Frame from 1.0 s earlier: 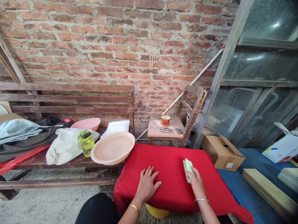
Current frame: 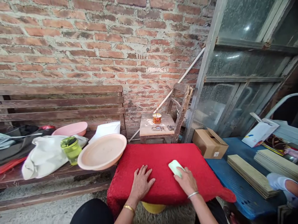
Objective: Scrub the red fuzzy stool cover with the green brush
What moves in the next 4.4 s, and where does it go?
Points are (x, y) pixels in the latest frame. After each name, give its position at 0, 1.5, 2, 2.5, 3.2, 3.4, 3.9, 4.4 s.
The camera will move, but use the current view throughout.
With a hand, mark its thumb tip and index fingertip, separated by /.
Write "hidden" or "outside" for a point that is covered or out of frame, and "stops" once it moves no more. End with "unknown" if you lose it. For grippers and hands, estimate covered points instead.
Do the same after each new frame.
green scrub brush: (176, 169) (191, 176) (183, 179) (195, 173) (191, 164) (162, 173) (178, 177) (195, 182)
left hand: (153, 178)/(152, 170) (154, 178)/(152, 169) (153, 178)/(152, 169) (149, 174)/(148, 166) (126, 169)/(122, 165) stops
right hand: (178, 175)/(178, 168) (192, 182)/(193, 176) (185, 185)/(185, 177) (194, 177)/(195, 173) (186, 166)/(190, 164) (163, 180)/(165, 173) unknown

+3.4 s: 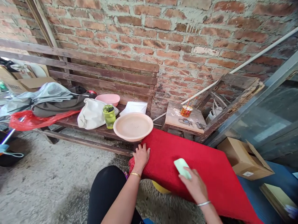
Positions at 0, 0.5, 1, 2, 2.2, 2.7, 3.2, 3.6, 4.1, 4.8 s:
green scrub brush: (183, 168) (199, 180) (219, 193) (223, 170) (174, 155) (220, 170) (189, 155) (195, 158) (198, 155) (167, 157)

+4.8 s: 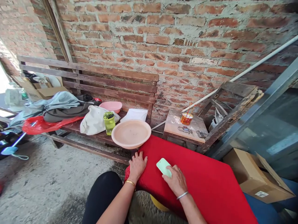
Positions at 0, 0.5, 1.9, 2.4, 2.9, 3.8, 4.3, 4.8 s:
green scrub brush: (164, 167) (208, 183) hidden (171, 154) (179, 155) (193, 157) (181, 151) (235, 183)
right hand: (165, 175)/(165, 168) (207, 187)/(210, 187) unknown

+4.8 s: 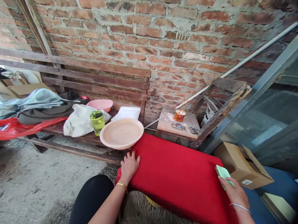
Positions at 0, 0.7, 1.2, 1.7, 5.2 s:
green scrub brush: (224, 175) (182, 170) (159, 171) (190, 185) (177, 167)
right hand: (222, 175)/(224, 178) (182, 178)/(183, 174) (160, 177)/(162, 172) (186, 189)/(191, 187) (172, 169)/(174, 166)

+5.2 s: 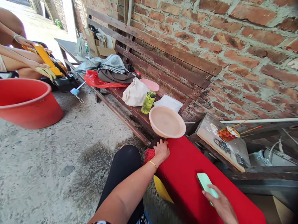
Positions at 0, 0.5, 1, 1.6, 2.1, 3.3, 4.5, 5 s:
green scrub brush: (207, 185) (183, 154) (190, 166) (200, 185) (184, 169) (214, 206) (189, 187) (176, 171)
right hand: (201, 184)/(202, 181) (182, 159)/(184, 156) unknown

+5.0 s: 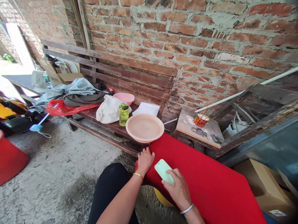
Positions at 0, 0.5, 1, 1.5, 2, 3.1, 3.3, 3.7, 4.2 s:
green scrub brush: (164, 171) (199, 183) (173, 165) (172, 165) (189, 172) (176, 157) (173, 158) (210, 176) (175, 142)
right hand: (166, 180)/(166, 173) (195, 186)/(196, 183) (173, 173)/(173, 168) (173, 172)/(173, 168) (187, 176)/(188, 173) (175, 163)/(176, 160) (173, 164)/(174, 161) (207, 176)/(209, 178) (175, 147)/(176, 145)

